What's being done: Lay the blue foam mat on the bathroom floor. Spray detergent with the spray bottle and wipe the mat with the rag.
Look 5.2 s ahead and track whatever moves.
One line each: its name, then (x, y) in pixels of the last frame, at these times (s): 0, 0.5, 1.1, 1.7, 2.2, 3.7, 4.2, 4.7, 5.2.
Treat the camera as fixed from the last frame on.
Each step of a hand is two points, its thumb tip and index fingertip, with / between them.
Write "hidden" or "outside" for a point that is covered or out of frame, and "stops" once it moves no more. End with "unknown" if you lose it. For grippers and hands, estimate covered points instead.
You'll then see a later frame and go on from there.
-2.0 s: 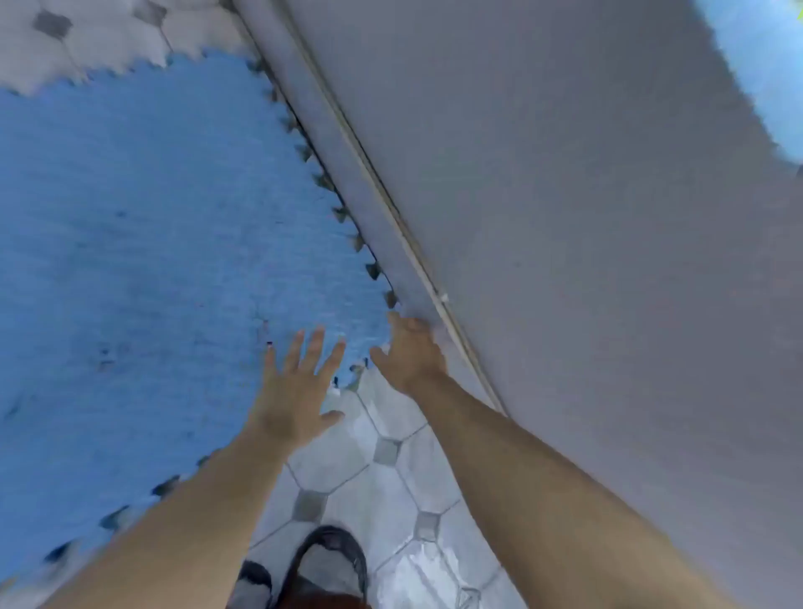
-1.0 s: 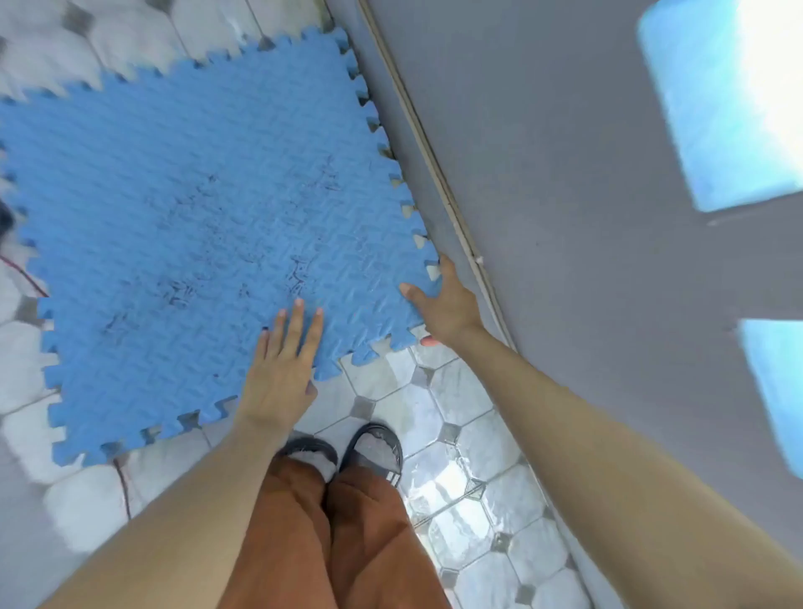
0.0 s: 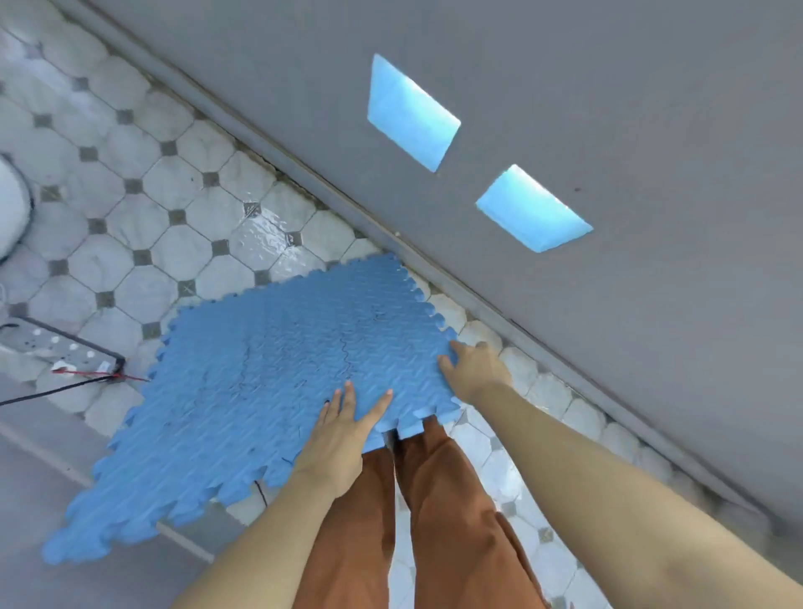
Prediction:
blue foam mat: (276, 377) (498, 441) outside outside (580, 552) (607, 560) stops
dark blue rag: hidden hidden hidden hidden hidden outside outside outside (657, 509)
orange spray bottle: hidden hidden outside outside outside outside outside outside (578, 572)
left hand: (340, 435)/(386, 380) (519, 532)/(575, 510) outside outside (569, 525)/(595, 519) outside outside outside (653, 491)/(686, 520)
right hand: (444, 354)/(453, 351) (674, 602)/(665, 606) outside outside outside unknown

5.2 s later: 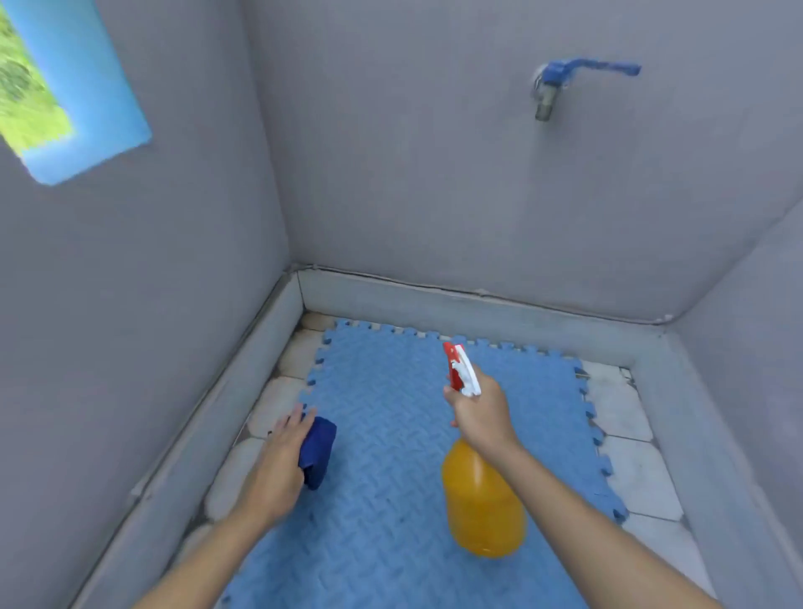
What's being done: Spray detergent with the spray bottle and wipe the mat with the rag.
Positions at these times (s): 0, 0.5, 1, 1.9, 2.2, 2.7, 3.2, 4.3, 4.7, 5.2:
dark blue rag: (316, 451) (303, 505) (300, 510) (300, 501) (299, 501) (302, 501) (304, 501) (341, 465) (439, 456) (446, 462)
orange spray bottle: (481, 487) (474, 555) (465, 564) (474, 564) outside outside outside outside outside outside
left hand: (287, 466)/(314, 405) (308, 544)/(307, 484) (351, 566)/(329, 474) (347, 537)/(326, 473) (347, 534)/(327, 471) (347, 534)/(328, 472) (346, 535)/(326, 470) (358, 493)/(351, 448) (454, 482)/(452, 436) (469, 494)/(458, 444)
right hand: (447, 398)/(445, 389) (422, 449)/(423, 446) (390, 436)/(411, 460) (428, 430)/(434, 440) (426, 487)/(433, 495) outside outside (520, 460)/(524, 475) (591, 527)/(587, 546) outside

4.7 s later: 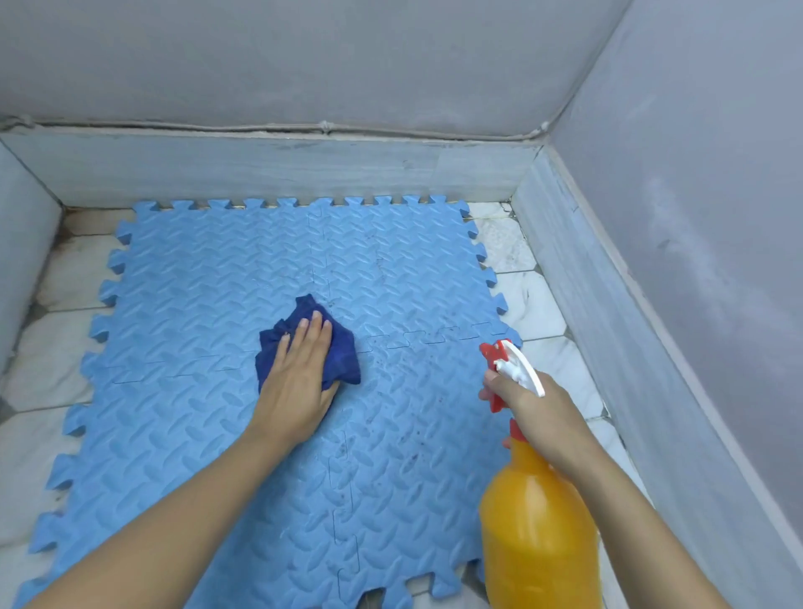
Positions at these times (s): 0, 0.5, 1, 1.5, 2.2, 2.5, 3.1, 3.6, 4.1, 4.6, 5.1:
dark blue rag: (306, 349) (319, 354) (324, 358) (329, 361) (329, 361) (329, 361) (329, 361) (325, 367) (291, 329) (232, 349) (202, 236)
orange spray bottle: (538, 525) outside outside (560, 606) outside (684, 573) (666, 568) stops
left hand: (336, 372)/(324, 322) (357, 379)/(335, 329) (363, 384)/(353, 326) (427, 414)/(421, 349) (496, 398)/(496, 330) (630, 448)/(629, 375) (556, 378)/(533, 301) (348, 364)/(319, 310) (323, 328)/(307, 293) (273, 370)/(255, 327) (254, 232)/(224, 214)
right hand: (489, 371)/(488, 392) (499, 522)/(526, 559) (589, 532)/(601, 559) (537, 463)/(555, 493) (712, 542)/(689, 533) outside outside (379, 331)/(392, 296) (383, 337)/(393, 306) stops

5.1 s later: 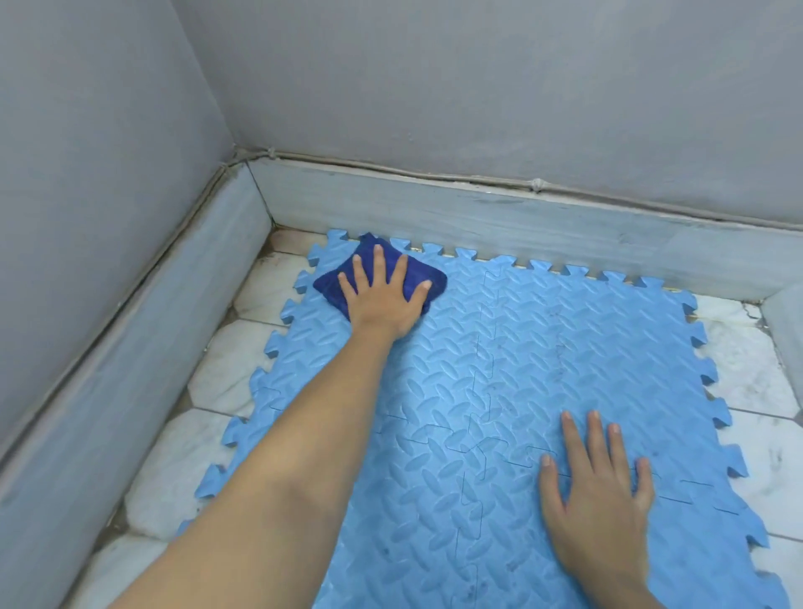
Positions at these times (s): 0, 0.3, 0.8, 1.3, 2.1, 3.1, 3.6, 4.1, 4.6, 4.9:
dark blue rag: (379, 279) (363, 269) (340, 432) (381, 511) outside outside (575, 398) (563, 293) (658, 375) outside
left hand: (428, 284)/(402, 257) (392, 279)/(377, 243) (368, 472)/(370, 409) (412, 563)/(425, 489) outside/(315, 575) outside (600, 430)/(598, 382) (593, 298)/(571, 267) (672, 395)/(664, 359) outside
right hand: (551, 461)/(567, 420) (551, 462)/(568, 420) (552, 458)/(572, 416) (553, 461)/(574, 421) (549, 487)/(570, 435) (702, 571)/(709, 518) (702, 577)/(712, 521) (697, 571)/(711, 518) (708, 570)/(713, 517) (711, 569)/(715, 517)

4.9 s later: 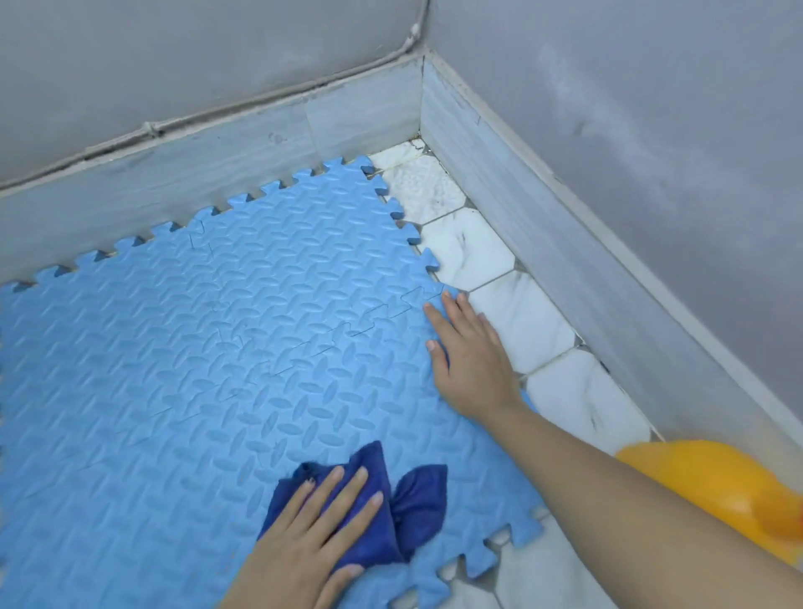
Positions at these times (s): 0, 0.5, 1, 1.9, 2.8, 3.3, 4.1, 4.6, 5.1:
dark blue rag: (355, 509) (389, 397) (431, 412) (192, 468) (162, 428) (54, 439) outside stops
left hand: (359, 556)/(372, 487) (427, 411)/(421, 361) (462, 424)/(458, 370) (227, 451)/(225, 406) (228, 415)/(215, 357) outside unknown
right hand: (434, 338)/(430, 303) (532, 458)/(531, 403) (530, 454)/(533, 402) (353, 439)/(351, 390) (317, 368)/(324, 319) unknown

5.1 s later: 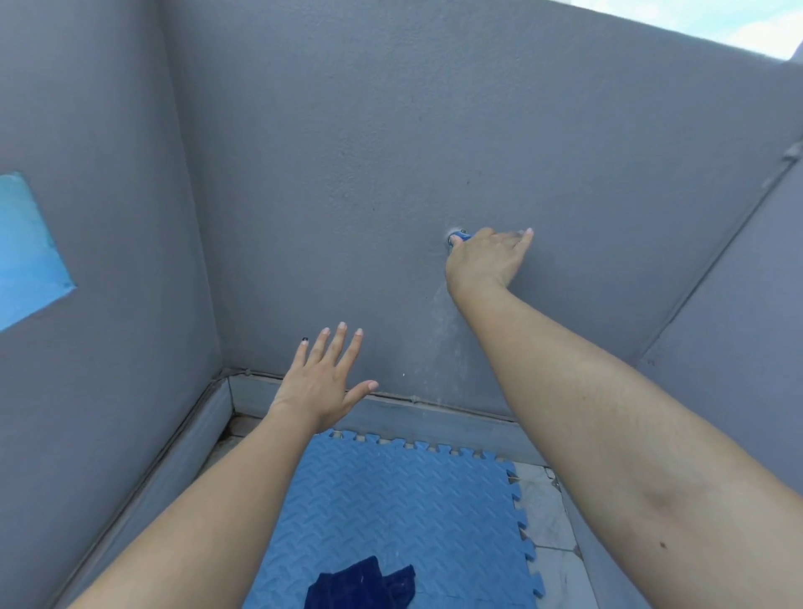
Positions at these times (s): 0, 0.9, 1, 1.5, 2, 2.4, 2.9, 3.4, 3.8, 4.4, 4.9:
dark blue rag: (361, 588) (361, 588) (365, 579) (315, 470) (344, 455) (370, 522) (329, 499) (479, 529) (492, 565) outside outside
blue tap handle: (460, 235) (486, 235) (486, 235) hidden hidden hidden hidden hidden hidden hidden hidden
left hand: (374, 379)/(358, 326) (386, 522)/(377, 476) outside/(390, 562) (314, 448)/(292, 436) (354, 452)/(349, 437) (382, 561)/(387, 535) (320, 480)/(315, 460) (487, 538)/(494, 519) outside/(499, 588) outside outside
right hand: (461, 239)/(501, 242) (419, 453)/(440, 414) (423, 525)/(438, 488) (431, 541)/(447, 506) (437, 541)/(447, 509) (438, 542)/(447, 513) (476, 558)/(484, 522) outside/(542, 580) (533, 608)/(541, 582) outside/(544, 580) outside

